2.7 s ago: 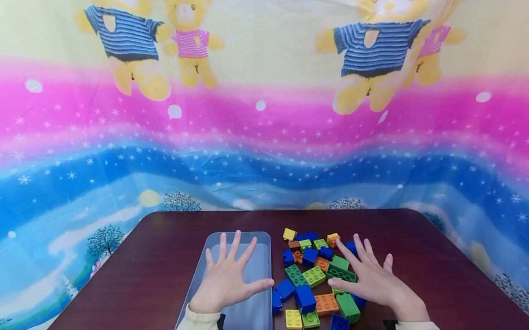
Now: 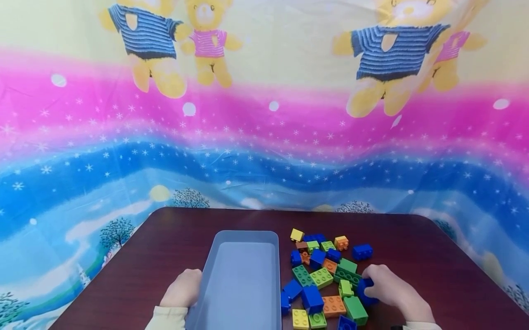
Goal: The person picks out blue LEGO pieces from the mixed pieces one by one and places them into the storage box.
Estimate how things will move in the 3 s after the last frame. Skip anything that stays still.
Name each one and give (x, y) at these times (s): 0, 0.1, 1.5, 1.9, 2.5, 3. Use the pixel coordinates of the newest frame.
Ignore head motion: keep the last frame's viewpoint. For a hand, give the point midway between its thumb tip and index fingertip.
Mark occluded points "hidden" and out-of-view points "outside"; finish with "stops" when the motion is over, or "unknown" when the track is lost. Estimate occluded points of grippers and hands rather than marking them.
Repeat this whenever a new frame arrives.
blue six-stud LEGO brick: (366, 289) (366, 287) (330, 274) (310, 279) (281, 287) (255, 295)

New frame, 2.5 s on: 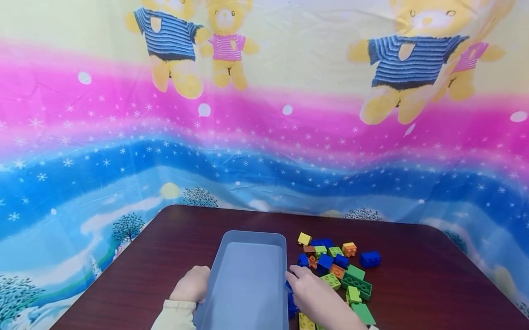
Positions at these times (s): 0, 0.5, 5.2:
blue six-stud LEGO brick: (293, 289) (267, 295) (242, 321)
right hand: (290, 287) (265, 304) (312, 295)

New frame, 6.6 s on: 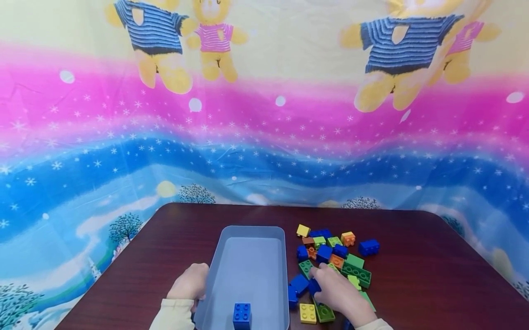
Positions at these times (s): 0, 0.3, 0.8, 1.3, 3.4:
blue LEGO brick: (316, 288) (314, 285) (307, 280) (302, 276) (263, 287)
right hand: (315, 290) (313, 288) (307, 281) (301, 279) (262, 292)

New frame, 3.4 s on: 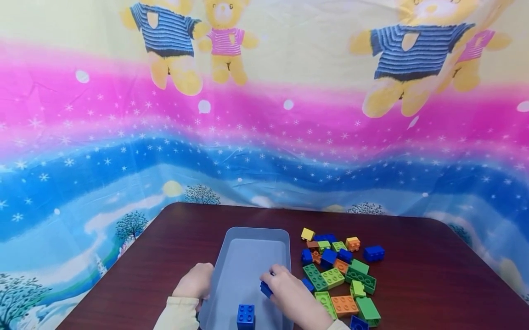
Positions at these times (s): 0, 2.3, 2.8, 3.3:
blue LEGO brick: (268, 289) (255, 300) stops
right hand: (266, 294) (256, 306) (264, 306) (267, 310)

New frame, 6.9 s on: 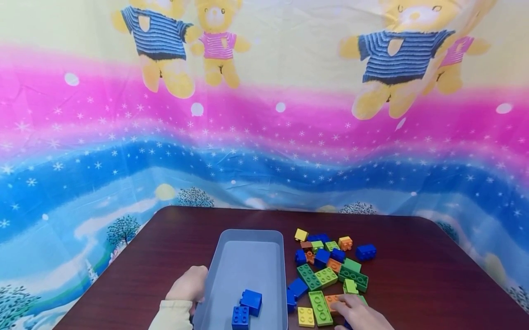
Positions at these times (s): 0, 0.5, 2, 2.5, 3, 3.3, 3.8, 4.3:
blue LEGO brick: (351, 323) (351, 323) hidden (329, 308) (293, 289) (274, 281) (255, 272) (249, 273)
right hand: (335, 323) (345, 328) unknown

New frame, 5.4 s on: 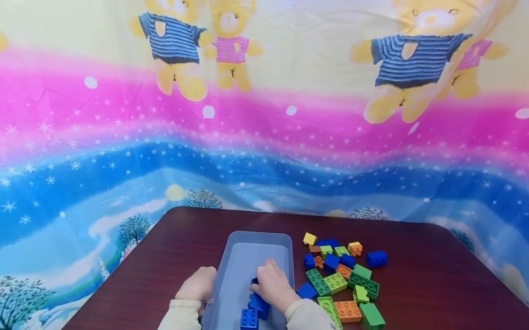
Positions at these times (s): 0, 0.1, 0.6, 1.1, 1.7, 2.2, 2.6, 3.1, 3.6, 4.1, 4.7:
right hand: (257, 287) (257, 287) (258, 285) (270, 279) (283, 270) (299, 270) (313, 269) (322, 266) (335, 265) (344, 262) (360, 264)

